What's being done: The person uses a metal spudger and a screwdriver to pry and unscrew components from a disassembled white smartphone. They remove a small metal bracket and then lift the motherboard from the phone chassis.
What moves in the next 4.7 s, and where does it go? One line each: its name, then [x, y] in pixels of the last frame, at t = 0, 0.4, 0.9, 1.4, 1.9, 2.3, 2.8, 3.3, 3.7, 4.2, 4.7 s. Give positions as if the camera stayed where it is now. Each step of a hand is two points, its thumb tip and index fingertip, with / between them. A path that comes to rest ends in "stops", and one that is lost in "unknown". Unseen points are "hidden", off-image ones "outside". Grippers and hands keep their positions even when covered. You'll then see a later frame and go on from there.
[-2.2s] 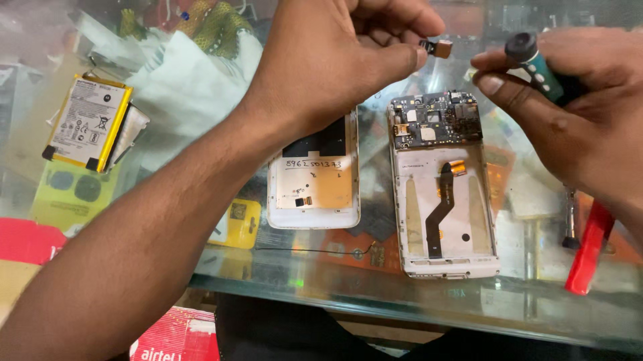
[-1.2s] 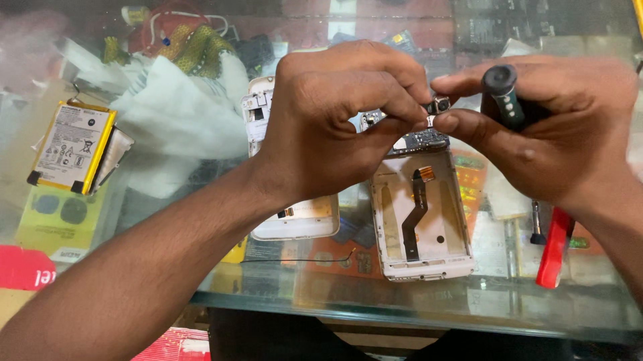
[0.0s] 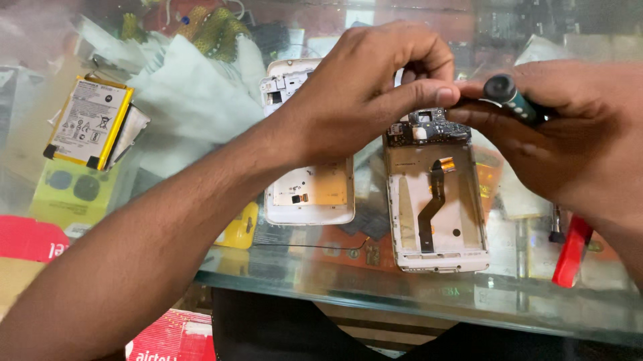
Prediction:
green screwdriver with black cap and white dots: [514, 101] [534, 71] [529, 72] [511, 78] [498, 85] [491, 91] [498, 87] [492, 87] [486, 90] [485, 93] [468, 107]
small black camera module: hidden [471, 69] [470, 68] [461, 78] [452, 89] [445, 97] [449, 100] [447, 101] [443, 102] [439, 109] [425, 117]
left hand: [452, 92]/[430, 90] [377, 53]/[369, 54] [350, 67]/[374, 64] unknown
right hand: [455, 113]/[457, 90] [481, 77]/[485, 56] [474, 76]/[481, 57] [470, 86]/[474, 70] [465, 104]/[468, 90] [461, 110]/[465, 92] [464, 104]/[470, 91] [463, 106]/[466, 89] [460, 108]/[464, 90] [458, 109]/[458, 92] [445, 116]/[450, 90]

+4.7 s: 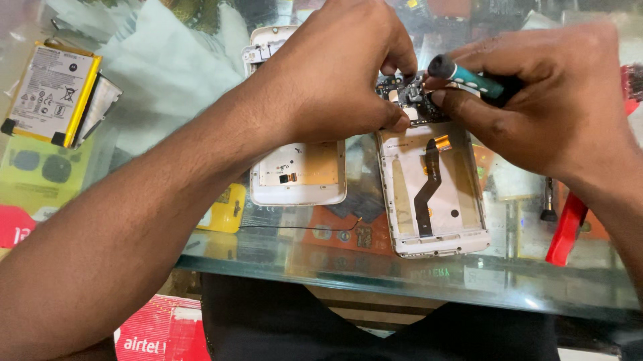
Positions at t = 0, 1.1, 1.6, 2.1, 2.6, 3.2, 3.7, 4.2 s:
green screwdriver with black cap and white dots: [466, 78] [462, 75] [460, 76] [454, 77] [463, 75] [471, 72] [566, 57] [527, 87]
left hand: [397, 120]/[400, 74] [394, 119]/[396, 83] [393, 117]/[395, 80] [396, 121]/[390, 85] [398, 122]/[396, 78] [395, 120]/[398, 78] [398, 124]/[398, 78] [395, 127]/[391, 79]
right hand: [442, 89]/[448, 60] [432, 87]/[435, 65] [436, 92]/[438, 67] [435, 100]/[436, 74] [442, 95]/[444, 73] [449, 86]/[448, 67] [508, 56]/[496, 42] [451, 92]/[457, 77]

